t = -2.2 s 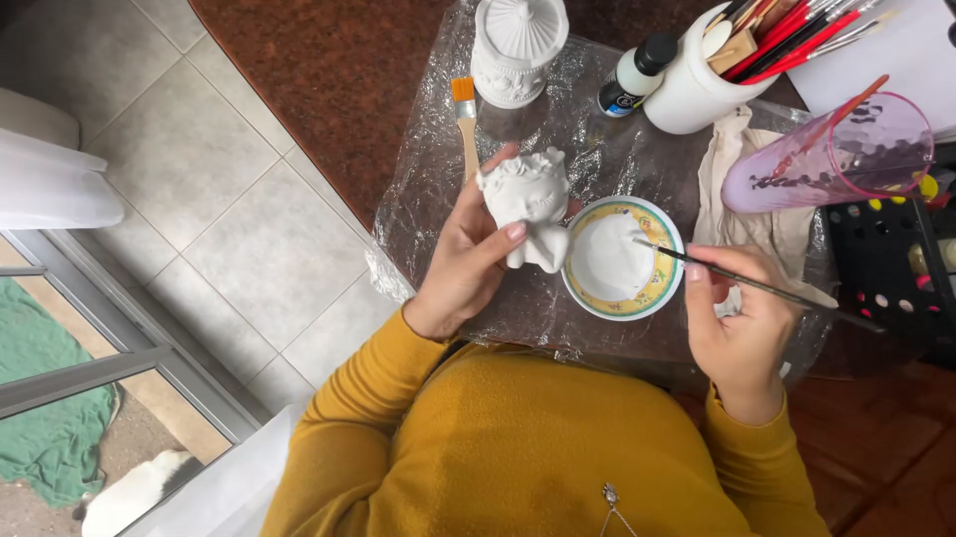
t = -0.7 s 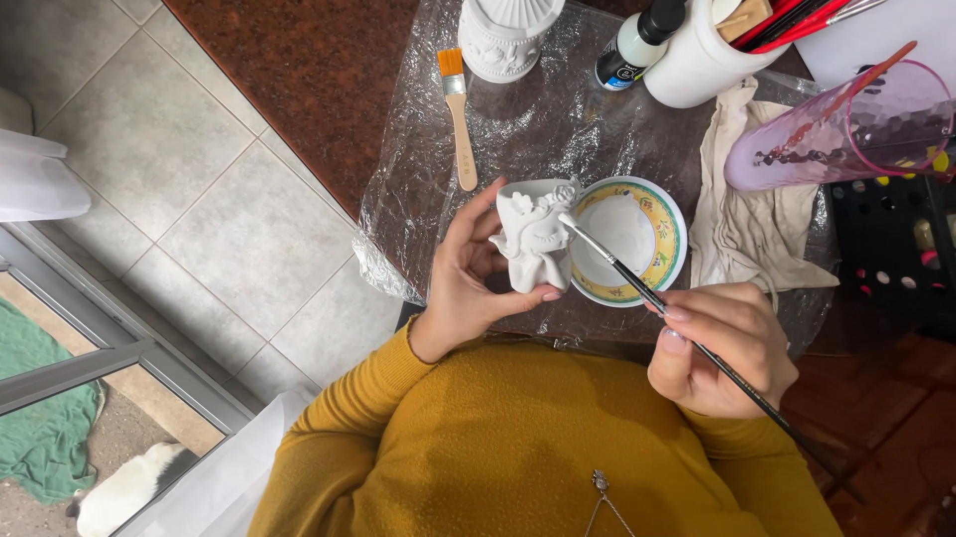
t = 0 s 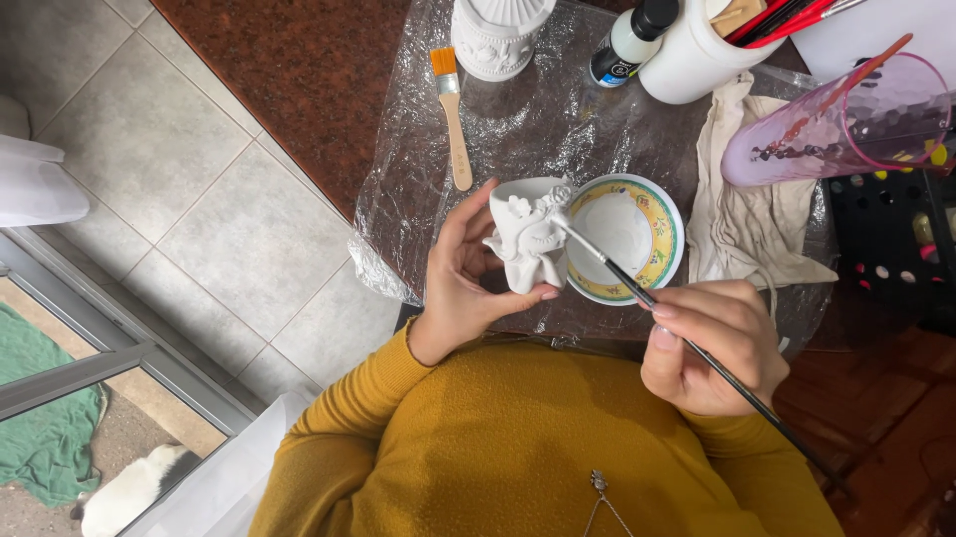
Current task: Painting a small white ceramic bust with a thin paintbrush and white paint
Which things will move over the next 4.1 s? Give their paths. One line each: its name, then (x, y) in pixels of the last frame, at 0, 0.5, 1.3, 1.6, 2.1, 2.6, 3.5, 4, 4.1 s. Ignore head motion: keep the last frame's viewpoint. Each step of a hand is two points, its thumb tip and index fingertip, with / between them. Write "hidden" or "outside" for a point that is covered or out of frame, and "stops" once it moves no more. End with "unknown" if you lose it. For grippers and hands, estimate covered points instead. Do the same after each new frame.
thin black paintbrush: (702, 354) (694, 360) (673, 370) (682, 365) (674, 371) (671, 385) (705, 369) (724, 343) (745, 353)
left hand: (549, 296)/(493, 184) (557, 288)/(482, 184) (558, 285)/(476, 189) (558, 284)/(476, 189) (556, 288)/(475, 191) (556, 288)/(474, 190) (555, 286)/(476, 188) stops
right hand: (665, 332)/(664, 309) (646, 325)/(642, 314) (633, 337)/(623, 327) (640, 334)/(635, 323) (630, 336)/(624, 326) (624, 343)/(613, 333) (657, 338)/(649, 328) (689, 323)/(687, 306) (698, 327)/(689, 312)

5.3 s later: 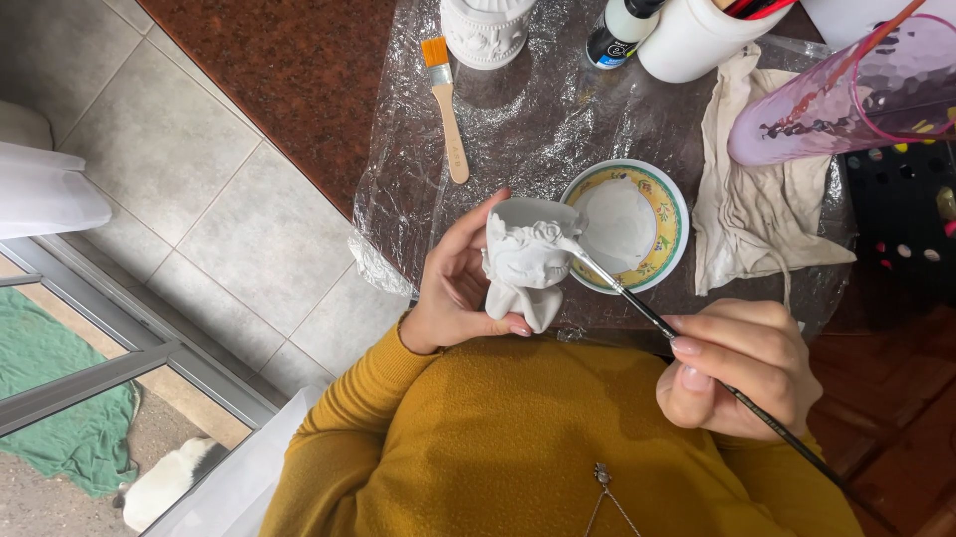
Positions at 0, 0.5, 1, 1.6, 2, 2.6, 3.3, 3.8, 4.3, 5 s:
thin black paintbrush: (726, 388) (729, 387) (744, 379) (784, 323) (785, 313) (787, 319) (767, 369) (761, 398) (780, 396) (766, 379)
left hand: (524, 330)/(500, 194) (516, 336)/(500, 199) (510, 337)/(495, 200) (477, 309)/(539, 236) (488, 318)/(557, 239) (485, 319)/(550, 239) (466, 310)/(535, 228) (467, 313)/(529, 237) (486, 324)/(538, 234) (520, 323)/(514, 198)
right hand: (703, 359)/(692, 347) (704, 365)/(690, 348) (712, 355)/(698, 338) (779, 324)/(789, 311) (760, 296)/(765, 287) (752, 299)/(758, 291) (725, 343)/(725, 326) (712, 357)/(707, 346) (741, 366)/(735, 352) (704, 337)/(698, 321)

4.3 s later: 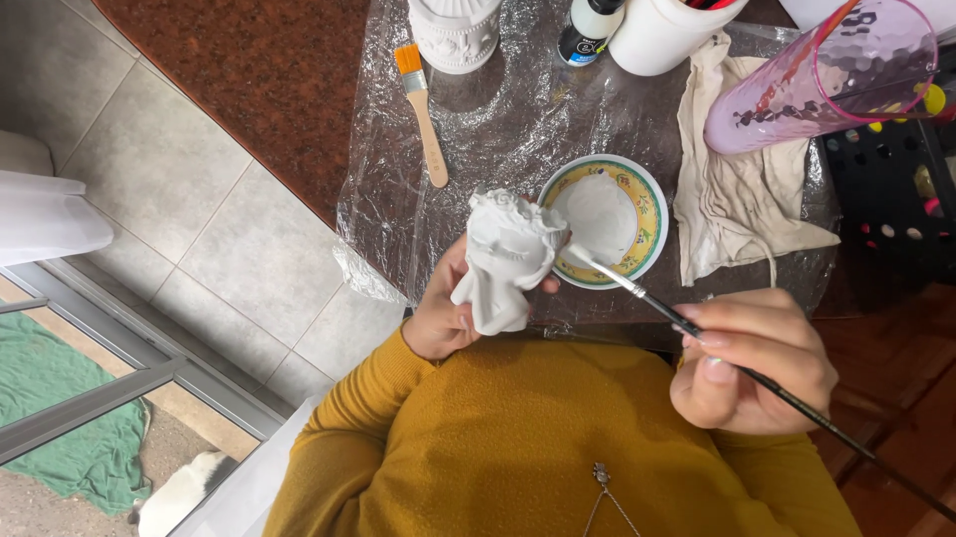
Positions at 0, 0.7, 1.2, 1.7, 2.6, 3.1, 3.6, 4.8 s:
small white ceramic bust: (508, 260) (512, 256) (515, 257) (518, 260) (522, 257) (526, 256) (524, 252) (526, 240)
thin black paintbrush: (762, 380) (748, 363) (758, 357) (742, 373) (736, 375) (745, 380) (736, 386) (722, 391)
left hand: (470, 322)/(522, 230) (506, 319)/(496, 195) (505, 324)/(498, 197) (513, 325)/(496, 196) (525, 323)/(491, 198) (532, 323)/(492, 199) (536, 319)/(487, 202) (546, 297)/(480, 204)
right hand: (722, 352)/(717, 338) (685, 325)/(679, 309) (703, 327)/(696, 313) (677, 335)/(677, 319) (676, 339)/(669, 323) (697, 349)/(688, 337) (674, 348)/(672, 330) (655, 341)/(642, 322)

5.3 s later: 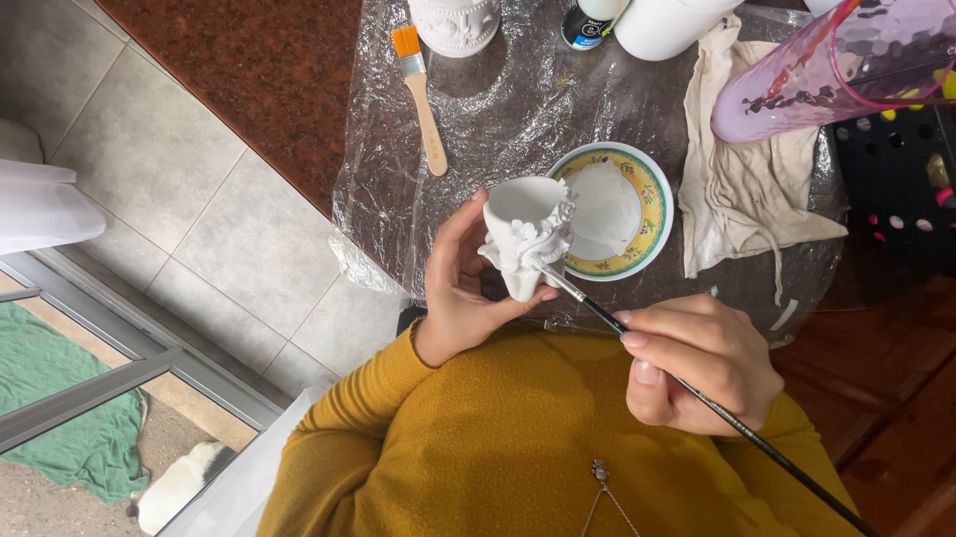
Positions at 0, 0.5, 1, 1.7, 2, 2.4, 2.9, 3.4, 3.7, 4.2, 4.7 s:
thin black paintbrush: (711, 404) (742, 387) (698, 397) (696, 390) (698, 394) (745, 366) (718, 399) (740, 387) (750, 379) (747, 379) (723, 401)
left hand: (548, 294)/(481, 198) (545, 297)/(477, 200) (548, 290)/(467, 187) (539, 293)/(475, 182) (537, 297)/(473, 179) (519, 310)/(483, 191) (522, 313)/(482, 190) (524, 317)/(486, 191) (526, 318)/(479, 193) stops
right hand: (645, 356)/(637, 337) (680, 344)/(682, 324) (637, 343)/(630, 333) (652, 346)/(648, 334) (638, 340)/(633, 329) (713, 341)/(713, 329) (661, 354)/(662, 341) (680, 350)/(679, 334) (687, 337)/(688, 319) (695, 342)/(693, 326) (679, 371)/(669, 351)

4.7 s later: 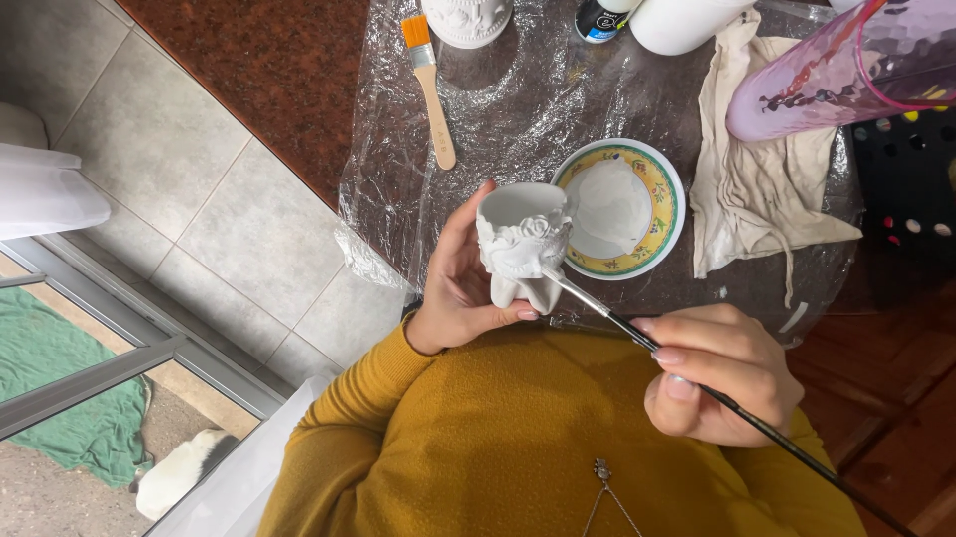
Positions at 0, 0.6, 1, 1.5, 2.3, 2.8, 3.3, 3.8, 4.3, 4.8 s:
small white ceramic bust: (523, 245) (523, 245) (521, 250) (524, 251) (569, 212) (582, 228) (590, 236) (590, 237) (523, 196) (521, 190)
thin black paintbrush: (732, 404) (732, 404) (740, 402) (770, 352) (837, 411) (790, 429) (765, 432) (743, 439) (821, 246) (707, 207)
left hand: (531, 316)/(486, 192) (532, 318)/(487, 192) (528, 318)/(487, 192) (512, 318)/(512, 187) (539, 303)/(587, 145) (546, 320)/(598, 134) (561, 327)/(592, 135) (574, 334)/(570, 133) (531, 283)/(491, 138) (523, 266)/(493, 146)
right hand: (687, 372)/(676, 352) (687, 372)/(680, 353) (682, 361)/(677, 343) (722, 328)/(707, 312) (797, 376)/(824, 387) (779, 423)/(821, 459) (768, 430)/(792, 459) (757, 450)/(770, 465) (720, 221)/(723, 216) (653, 197)/(652, 193)

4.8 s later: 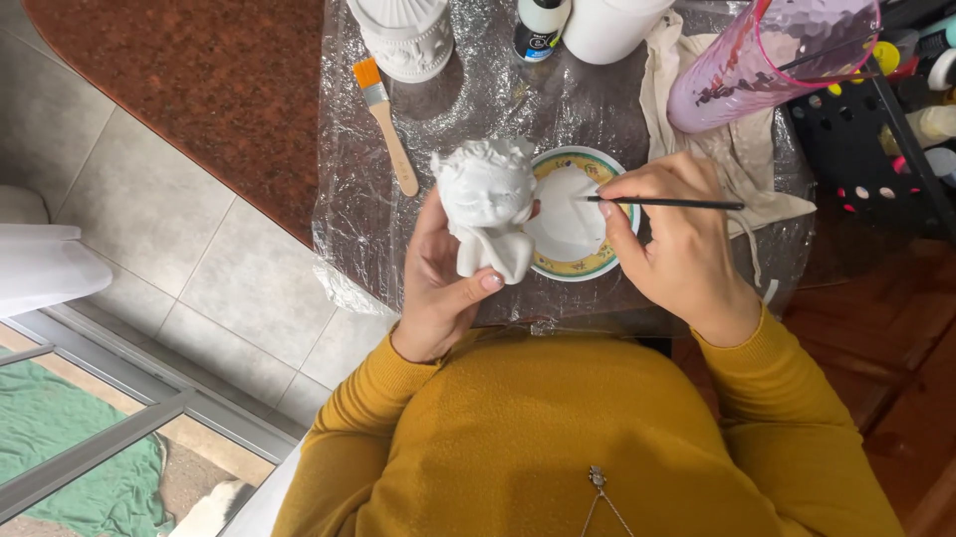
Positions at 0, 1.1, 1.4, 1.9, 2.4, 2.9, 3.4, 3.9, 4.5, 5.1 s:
small white ceramic bust: (487, 206) (511, 205) (514, 210) (515, 214) (520, 224) (523, 226) (525, 235) (526, 236) (529, 234) (520, 225)
thin black paintbrush: (660, 201) (708, 300) (720, 308) (728, 317) (731, 368) (722, 381) (728, 324) (739, 366) (711, 383) (665, 382)
left hand: (496, 277)/(457, 168) (536, 279)/(466, 173) (538, 282)/(466, 174) (538, 287)/(468, 164) (535, 301)/(472, 168) (539, 301)/(478, 168) (531, 313)/(492, 168) (524, 311)/(503, 172) (526, 306)/(505, 175) (508, 300)/(511, 179)
right hand: (610, 199)/(608, 195) (667, 286)/(683, 276) (660, 283)/(680, 280) (652, 291)/(674, 285) (654, 326)/(672, 326) (647, 337)/(665, 337) (662, 304)/(684, 298) (695, 331)/(717, 335) (671, 341)/(688, 353) (627, 338)/(635, 348)

